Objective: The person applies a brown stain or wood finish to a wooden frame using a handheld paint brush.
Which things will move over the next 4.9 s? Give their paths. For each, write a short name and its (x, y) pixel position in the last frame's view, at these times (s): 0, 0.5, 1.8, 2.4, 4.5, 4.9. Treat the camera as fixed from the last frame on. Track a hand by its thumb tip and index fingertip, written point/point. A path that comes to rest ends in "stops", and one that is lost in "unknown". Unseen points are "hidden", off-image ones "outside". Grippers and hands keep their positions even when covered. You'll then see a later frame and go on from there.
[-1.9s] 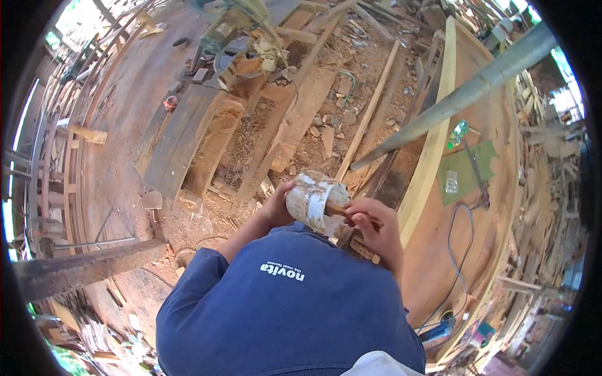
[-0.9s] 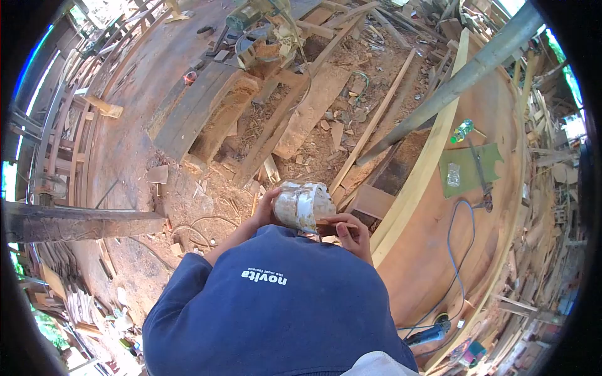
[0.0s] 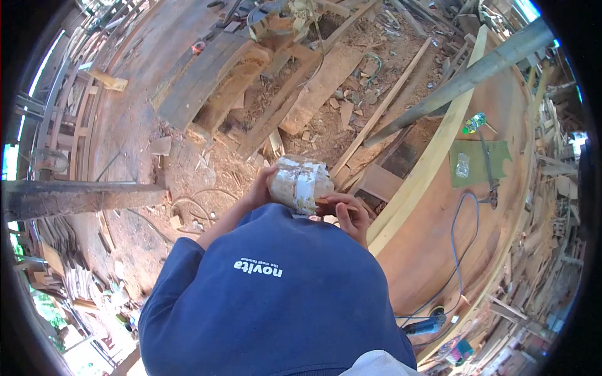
stained white plastic container: (300, 185) (291, 192) (257, 124) (243, 101) hidden (223, 97)
wooden-handled paint brush: (325, 202) (318, 208) (278, 123) (273, 82) outside outside
left hand: (272, 165)/(293, 165) (267, 175)/(287, 173) (235, 111)/(256, 113) (220, 94)/(239, 93) unknown
right hand: (339, 204)/(328, 200) (331, 206)/(322, 202) (288, 121)/(284, 120) (289, 83)/(287, 82) outside outside

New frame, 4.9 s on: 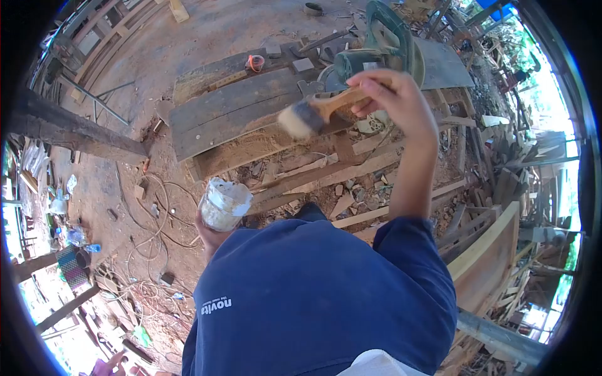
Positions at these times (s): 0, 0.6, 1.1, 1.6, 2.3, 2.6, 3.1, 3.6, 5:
stained white plastic container: (225, 205) (208, 212) (206, 216) (267, 220) (369, 208) (385, 222) (414, 187) (431, 165) (474, 260)
wooden-handled paint brush: (325, 106) (208, 211) (212, 229) (286, 231) (395, 220) (406, 237) (451, 239) (444, 292) (455, 293)
left hand: (197, 213)/(211, 196) (178, 201)/(209, 194) (181, 201)/(210, 201) (246, 197)/(268, 200) (366, 184)/(370, 193) (389, 199)/(386, 209) (416, 168)/(417, 179) (435, 149)/(431, 156) (486, 258)/(477, 258)
right hand: (361, 86)/(347, 84) (218, 212)/(216, 207) (220, 234)/(220, 227) (301, 237)/(296, 231) (401, 229)/(398, 223) (408, 242)/(406, 236) (457, 255)/(454, 250) (453, 296)/(448, 299) (450, 310)/(450, 306)

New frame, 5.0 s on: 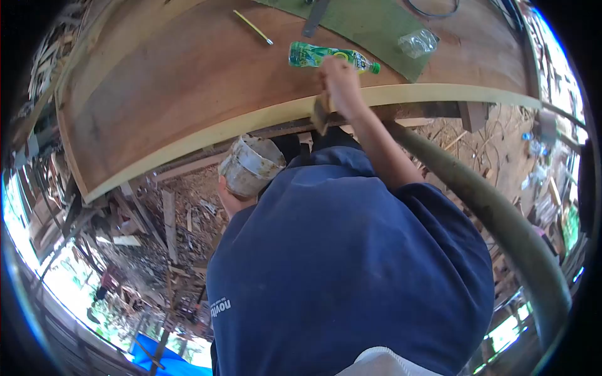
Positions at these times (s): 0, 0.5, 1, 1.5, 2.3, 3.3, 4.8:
stained white plastic container: (251, 166) (206, 134) (210, 131) stops
wooden-handled paint brush: (323, 107) (385, 99) hidden hidden (391, 87) (437, 93) (314, 33)
green plastic drink bottle: (327, 57) (330, 58) (311, 66) (315, 67) (319, 38) (435, 7) (483, 27)
left hand: (217, 177)/(230, 163) (174, 144)/(189, 129) (177, 144)/(192, 127) (178, 145)/(191, 127) (179, 145)/(194, 127) (178, 145)/(192, 126) (183, 154)/(196, 132)
right hand: (326, 59)/(320, 68) (373, 59)/(378, 74) (351, 65)/(356, 60) (355, 70)/(359, 56) (389, 38)/(383, 34) (468, 44)/(466, 47) (272, 37)/(252, 24)

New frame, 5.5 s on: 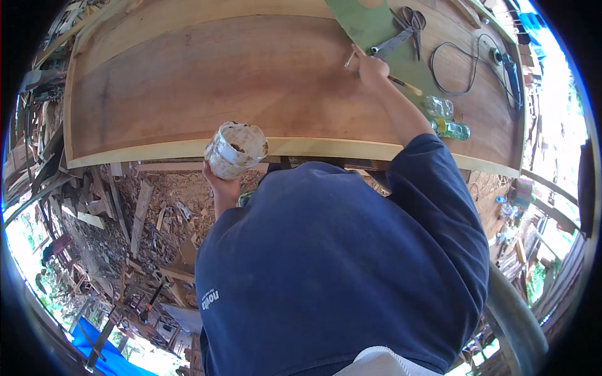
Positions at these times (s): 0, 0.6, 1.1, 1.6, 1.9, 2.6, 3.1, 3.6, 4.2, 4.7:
stained white plastic container: (235, 150) (235, 150) (232, 150) (253, 159) (235, 161) (255, 163) (253, 165) (246, 173) (245, 179) (238, 186)
wooden-handled paint brush: (399, 82) (452, 126) (354, 102) (295, 147) (321, 140) (362, 130) (351, 116) (309, 117) (263, 120) (383, 116)
yellow pencil: (351, 58) (418, 97) (425, 102) stops
green sandpaper sheet: (390, 49) (433, 76) (438, 84) stops
metal try square: (393, 44) (438, 71) (440, 82) stops
silver socket wrench: (386, 44) (433, 70) stops
left hand: (202, 162)/(216, 146) (202, 162)/(214, 145) (203, 159)/(212, 141) (215, 159)/(237, 144) (210, 166)/(227, 153) (219, 165)/(238, 153) (223, 173)/(235, 156) (212, 180)/(229, 165) (211, 186)/(226, 172) (208, 195)/(220, 181)
right hand: (367, 68)/(354, 42) (422, 102)/(420, 81) (358, 74)/(351, 80) (331, 121)/(321, 127) (428, 119)/(427, 130) (380, 114)/(376, 126) (355, 99)/(355, 110) (325, 95)/(322, 97) (274, 93)/(276, 104) (379, 108)/(383, 110)

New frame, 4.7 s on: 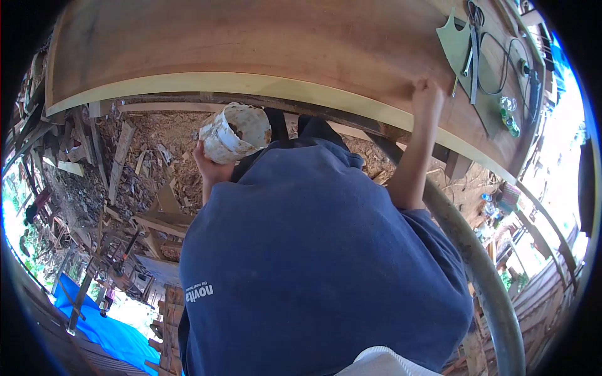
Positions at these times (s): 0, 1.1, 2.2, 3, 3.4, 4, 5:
stained white plastic container: (234, 133) (236, 130) (243, 114) (240, 110) (257, 104) (256, 112) (257, 127)
wooden-handled paint brush: (416, 86) (292, 61) (261, 119) (468, 119) (429, 87) hidden (390, 62)
left hand: (197, 142)/(213, 126) (196, 138)/(213, 123) (205, 119)/(234, 96) (204, 116)/(220, 100) (216, 105)/(231, 91) (215, 119)/(230, 104) (218, 141)/(234, 120)
right hand: (415, 78)/(417, 80) (323, 35)/(316, 46) (271, 122)/(274, 121) (484, 111)/(475, 115) (452, 76)/(446, 85) (395, 16)/(396, 30) (377, 20)/(382, 37)

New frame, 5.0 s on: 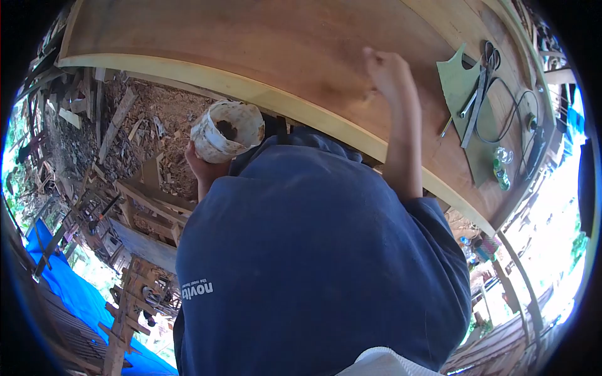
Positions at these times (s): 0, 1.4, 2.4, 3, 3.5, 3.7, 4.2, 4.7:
stained white plastic container: (227, 132) (215, 147) (208, 131) (159, 87) (152, 85) (149, 85) (157, 84) (173, 67)
wooden-handled paint brush: (372, 92) (229, 40) (337, 31) (305, 27) (136, 85) (117, 90) (130, 87) (393, 31)
left hand: (187, 139)/(209, 121) (183, 165)/(199, 143) (172, 143)/(189, 122) (131, 93)/(153, 76) (128, 82)/(152, 68) (125, 81)/(150, 66) (131, 82)/(158, 64) (145, 66)/(173, 50)
right hand: (367, 46)/(371, 64) (241, 18)/(243, 30) (348, 27)/(348, 31) (303, 23)/(305, 31) (138, 75)/(160, 68) (108, 95)/(131, 88) (127, 87)/(142, 83) (421, 27)/(400, 30)

